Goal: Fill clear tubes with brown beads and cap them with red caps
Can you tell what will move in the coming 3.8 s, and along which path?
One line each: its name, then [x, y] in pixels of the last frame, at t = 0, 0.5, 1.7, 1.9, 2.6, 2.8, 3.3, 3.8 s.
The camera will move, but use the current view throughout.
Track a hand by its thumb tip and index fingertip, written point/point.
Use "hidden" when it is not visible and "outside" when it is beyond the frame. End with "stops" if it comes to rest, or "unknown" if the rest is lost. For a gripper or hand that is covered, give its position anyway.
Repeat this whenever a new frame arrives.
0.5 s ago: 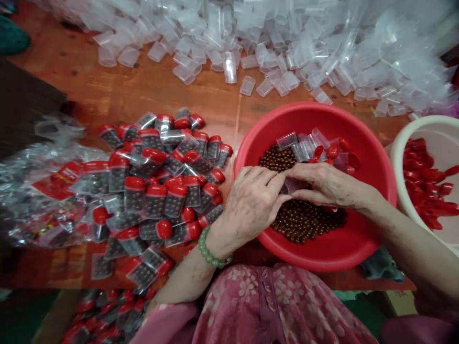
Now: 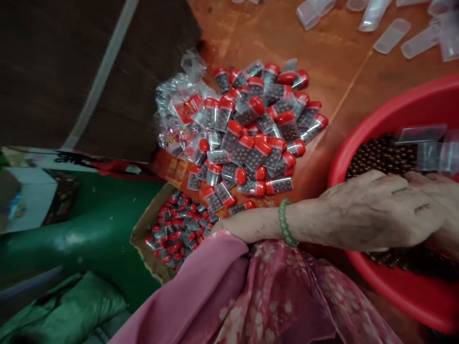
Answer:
clear plastic tube: hidden hidden outside outside outside outside [436, 180] [440, 182]
red plastic cap: hidden hidden hidden hidden [437, 179] [444, 177] outside outside
left hand: [424, 211]/[424, 220] [411, 222]/[425, 231] outside outside outside outside outside/[456, 185] outside/[454, 190]

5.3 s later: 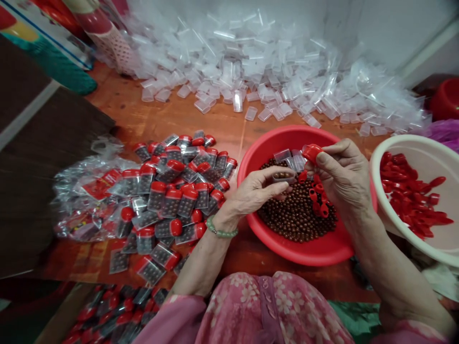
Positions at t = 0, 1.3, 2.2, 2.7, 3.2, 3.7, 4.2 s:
red plastic cap: [312, 153] [302, 167] [285, 171] [286, 168] [279, 166] [285, 163] [288, 156]
left hand: [295, 189]/[301, 178] [291, 185]/[294, 182] [291, 188]/[298, 180] [295, 183]/[289, 187] [289, 177]/[287, 185] [290, 206]/[294, 182] [287, 188]/[286, 157]
right hand: [314, 152]/[323, 153] [306, 174]/[306, 157] [291, 178]/[281, 164] [290, 177]/[285, 164] [273, 192]/[274, 155] [274, 193]/[283, 152] [280, 180]/[290, 145]

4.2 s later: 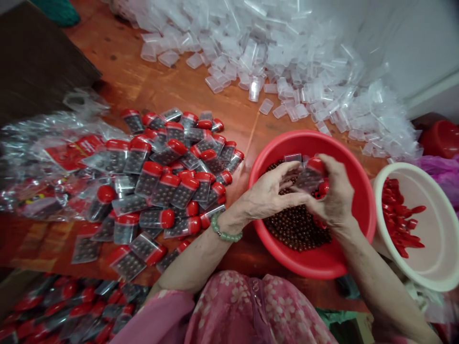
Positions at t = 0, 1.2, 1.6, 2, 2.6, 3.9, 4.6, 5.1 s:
clear plastic tube: [308, 180] [206, 242] hidden hidden hidden hidden hidden hidden
red plastic cap: [316, 165] [212, 227] hidden hidden hidden hidden hidden hidden
heap of filled red-capped tubes: [169, 178] [169, 178] [174, 185] [154, 194] [122, 208] [155, 174] [180, 171] [115, 267]
left hand: [314, 200]/[310, 165] [220, 250]/[221, 221] [129, 248]/[80, 239] [111, 253]/[102, 235] outside [38, 284]/[30, 252] [187, 176]/[177, 152] [116, 257]/[120, 235]
right hand: [296, 187]/[321, 153] [221, 307]/[223, 257] [192, 263]/[200, 205] [168, 274]/[160, 228] outside [84, 284]/[88, 244] [187, 198]/[206, 164] [117, 293]/[136, 231]

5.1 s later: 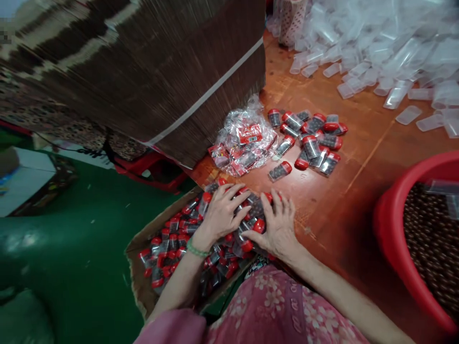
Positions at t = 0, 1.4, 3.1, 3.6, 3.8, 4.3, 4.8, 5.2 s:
heap of filled red-capped tubes: [247, 212] [190, 228] [200, 243] [191, 250] [188, 252] [188, 249] [192, 249] [183, 254]
left hand: [248, 206]/[250, 192] [316, 136]/[313, 133] [240, 227]/[238, 217] [197, 240]/[194, 227] [183, 246]/[177, 238] [242, 253]/[236, 233] [233, 234]/[224, 220] [199, 261]/[183, 257]
right hand: [241, 230]/[259, 194] [306, 151]/[320, 136] [248, 220]/[245, 215] [248, 219]/[246, 214] [247, 218]/[247, 213] [247, 218]/[246, 213] stops

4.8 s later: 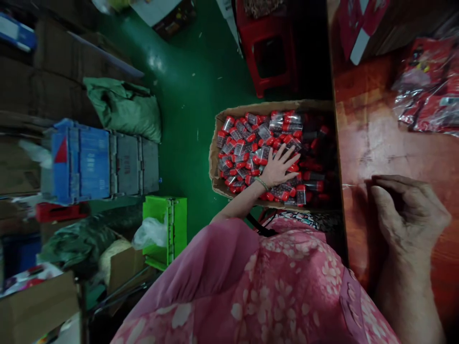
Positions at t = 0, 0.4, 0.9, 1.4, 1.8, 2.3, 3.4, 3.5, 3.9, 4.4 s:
heap of filled red-capped tubes: [267, 159] [266, 157] outside stops
left hand: [297, 176]/[298, 157] [256, 169]/[246, 155] unknown
right hand: [373, 189]/[372, 180] [370, 191]/[371, 182] [383, 194]/[367, 191] unknown

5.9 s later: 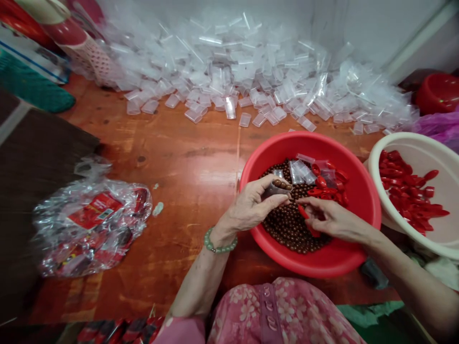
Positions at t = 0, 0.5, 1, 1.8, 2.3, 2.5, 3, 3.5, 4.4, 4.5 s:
red plastic cap: [310, 222] [313, 156] [289, 185] [296, 194] [297, 169] [297, 170] [293, 189] [301, 168] [274, 184] [275, 184]
right hand: [306, 219]/[295, 204] [311, 170]/[295, 154] [280, 206]/[278, 189] [284, 212]/[303, 205] [298, 166]/[294, 170] [301, 167]/[295, 161] [298, 178]/[290, 180] [302, 173]/[300, 162] [288, 195]/[278, 183] [284, 205]/[275, 180]

